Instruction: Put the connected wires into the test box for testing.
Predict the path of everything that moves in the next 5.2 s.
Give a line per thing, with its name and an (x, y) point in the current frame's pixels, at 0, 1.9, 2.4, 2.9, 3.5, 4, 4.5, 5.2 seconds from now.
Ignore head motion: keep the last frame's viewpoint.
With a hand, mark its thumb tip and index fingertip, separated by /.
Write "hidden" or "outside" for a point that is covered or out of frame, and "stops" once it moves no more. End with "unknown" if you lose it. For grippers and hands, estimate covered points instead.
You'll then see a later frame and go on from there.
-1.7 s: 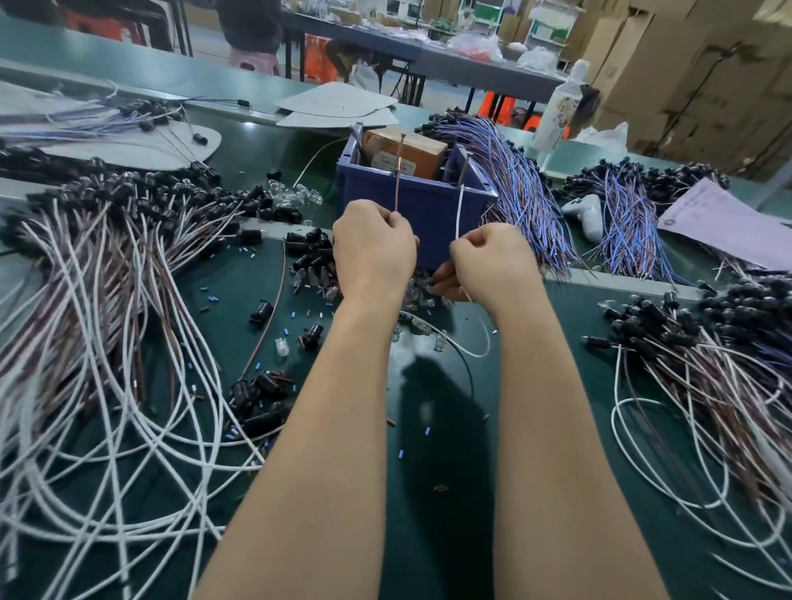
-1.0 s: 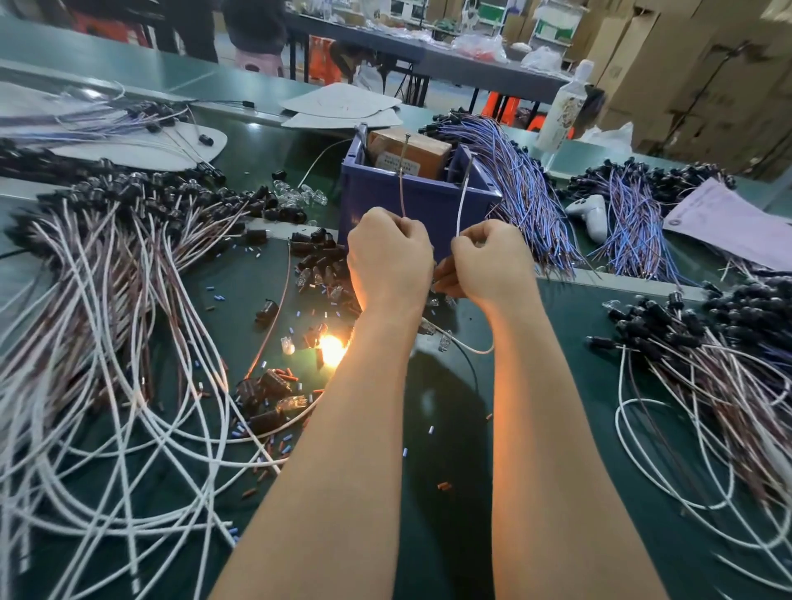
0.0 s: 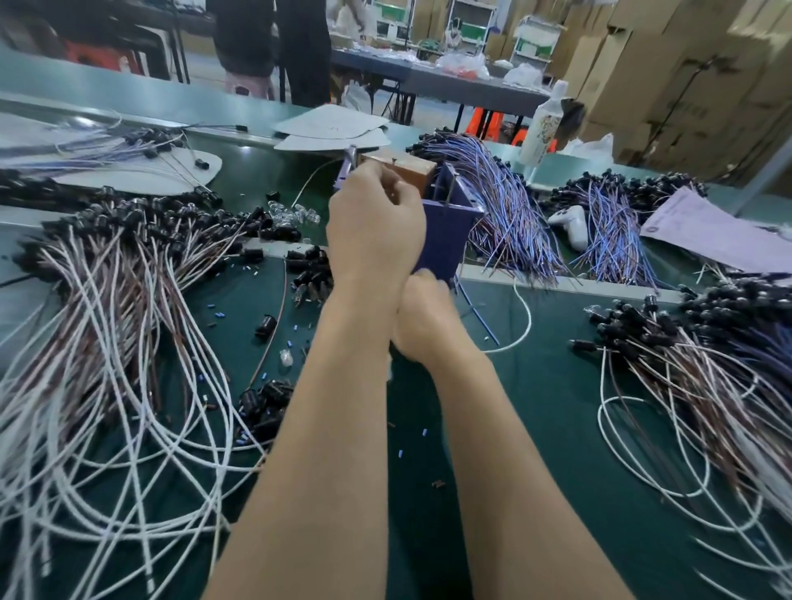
white and brown wire pair with black bulb socket: hidden hidden hidden (293, 214) (452, 234) (440, 258) (457, 260) (448, 233)

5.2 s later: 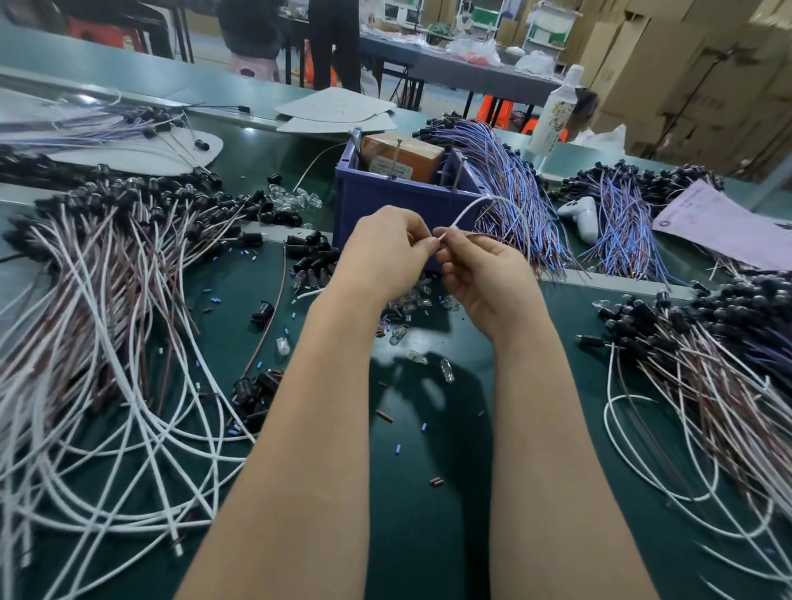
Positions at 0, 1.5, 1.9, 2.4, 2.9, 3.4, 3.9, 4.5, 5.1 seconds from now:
white and brown wire pair with black bulb socket: (455, 220) (456, 220) (465, 238) (467, 232) (456, 212) (450, 209) (450, 216) (456, 203) (442, 310)
left hand: (436, 236)/(435, 246) (433, 225)/(431, 238) (430, 238)/(425, 264) (457, 245)/(450, 254) (445, 193)/(441, 204) (449, 215)/(456, 214) (430, 214)/(439, 225) (454, 208)/(476, 210) (365, 163)/(393, 187)
right hand: (443, 231)/(433, 237) (444, 225)/(435, 239) (489, 231)/(481, 240) (491, 221)/(477, 228) (466, 215)/(462, 218) (453, 213)/(459, 225) (459, 215)/(458, 218) (464, 209)/(462, 216) (461, 171)/(445, 190)

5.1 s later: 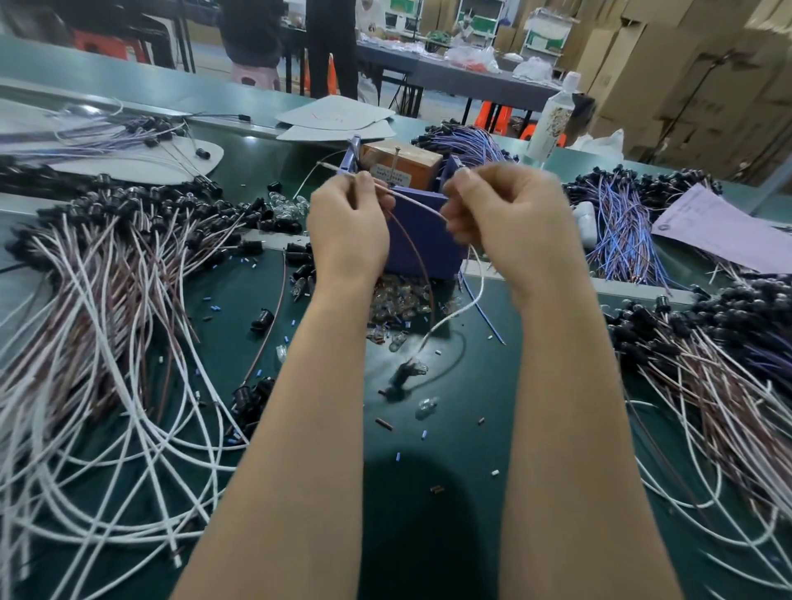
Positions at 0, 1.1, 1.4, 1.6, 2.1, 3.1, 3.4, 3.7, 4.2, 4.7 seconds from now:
white and brown wire pair with black bulb socket: (439, 315) (429, 349) (426, 363) (424, 363) (428, 363) (428, 365) (429, 365) (428, 366) (428, 366) (406, 382)
left hand: (362, 170)/(389, 194) (407, 229)/(410, 236) (376, 214)/(378, 229) (378, 215)/(383, 230) (386, 208)/(391, 219) (394, 208)/(400, 217) (398, 209)/(405, 217) (396, 210)/(403, 215) (407, 223)/(418, 230) (343, 288)/(326, 287)
right hand: (456, 178)/(441, 197) (465, 227)/(438, 234) (463, 241)/(465, 224) (457, 237)/(456, 216) (452, 236)/(448, 217) (451, 239)/(444, 214) (451, 240)/(444, 216) (449, 242)/(443, 216) (455, 242)/(446, 228) (448, 212)/(420, 247)

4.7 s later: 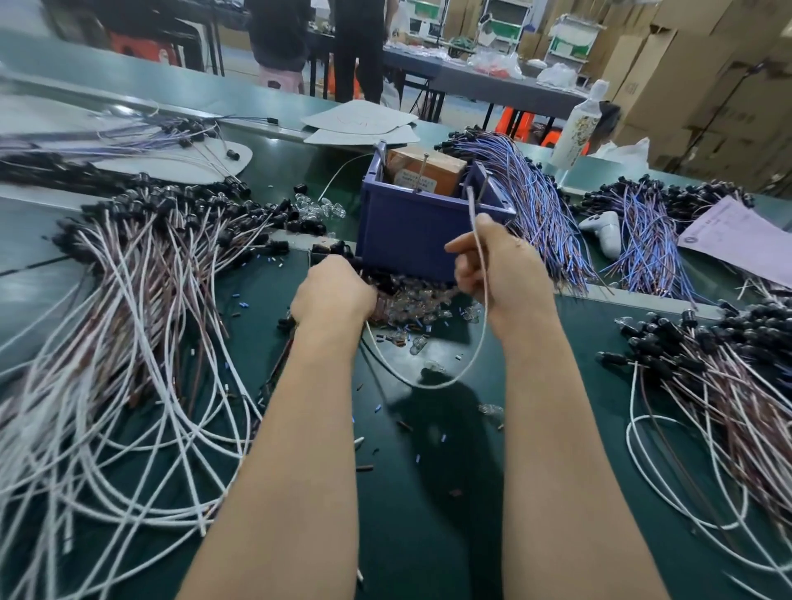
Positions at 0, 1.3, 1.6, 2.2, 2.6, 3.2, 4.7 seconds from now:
white and brown wire pair with black bulb socket: (427, 385) (376, 381) (369, 383) (366, 336) (376, 376) (384, 379) (365, 412)
small clear glass bulb: hidden hidden hidden hidden (414, 319) (444, 224) (467, 210)
left hand: (367, 290)/(350, 288) (444, 240)/(440, 250) (441, 245)/(438, 256) (452, 246)/(445, 262) (433, 245)/(437, 231) (424, 248)/(435, 233) (455, 225)/(461, 222)
right hand: (475, 218)/(446, 253) (449, 224)/(441, 236) (448, 229)/(439, 242) (474, 223)/(455, 238) (408, 317)/(430, 319) (453, 224)/(452, 218) (470, 205)/(462, 210)

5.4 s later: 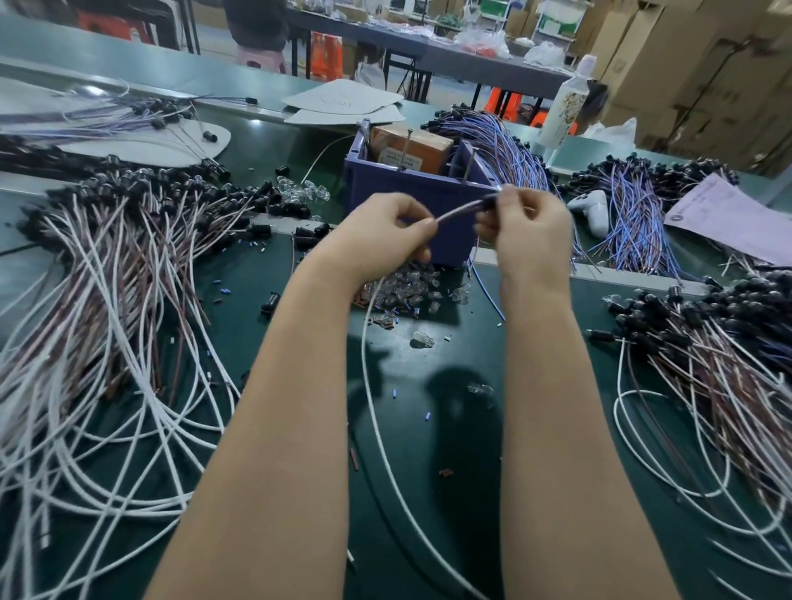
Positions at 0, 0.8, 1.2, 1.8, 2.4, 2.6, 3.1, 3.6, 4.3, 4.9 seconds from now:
white and brown wire pair with black bulb socket: (366, 328) (449, 182) (426, 218) (439, 272) (444, 279) (445, 280) (456, 256) (421, 264) (436, 259) (435, 257)
small clear glass bulb: hidden hidden hidden hidden hidden hidden (407, 370) (361, 373) (374, 366) (374, 366)
left hand: (436, 221)/(439, 228) (410, 161)/(410, 224) (327, 147)/(359, 149) (411, 210)/(432, 241) (422, 217)/(442, 232) (421, 218)/(439, 234) (360, 118)/(385, 112) (359, 178)/(382, 200) (358, 196)/(360, 206) (359, 202)/(360, 211)
right hand: (506, 187)/(500, 192) (485, 187)/(470, 199) (460, 241)/(455, 256) (492, 229)/(485, 195) (480, 229)/(471, 193) (484, 226)/(474, 193) (441, 208)/(446, 195) (449, 223)/(444, 221) (459, 222)/(467, 198) (458, 220)/(465, 197)

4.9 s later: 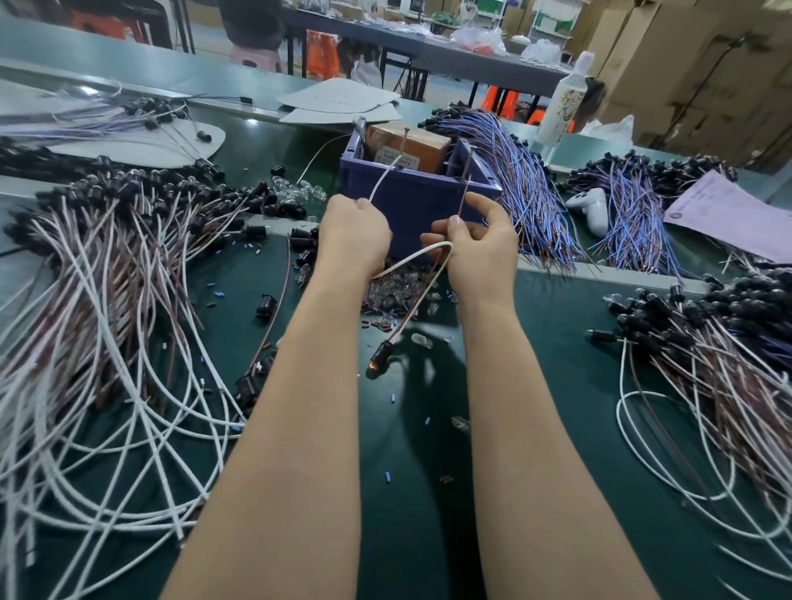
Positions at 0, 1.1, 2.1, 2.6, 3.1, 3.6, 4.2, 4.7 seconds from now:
white and brown wire pair with black bulb socket: (433, 257) (431, 256) (647, 245) outside (756, 380) hidden hidden hidden
left hand: (355, 202)/(357, 211) (356, 203)/(359, 212) (608, 191)/(599, 244) outside (726, 361)/(735, 364) (700, 293)/(719, 294) (155, 180)/(160, 165) unknown
right hand: (457, 220)/(463, 196) (456, 224)/(460, 190) (626, 244)/(634, 211) unknown

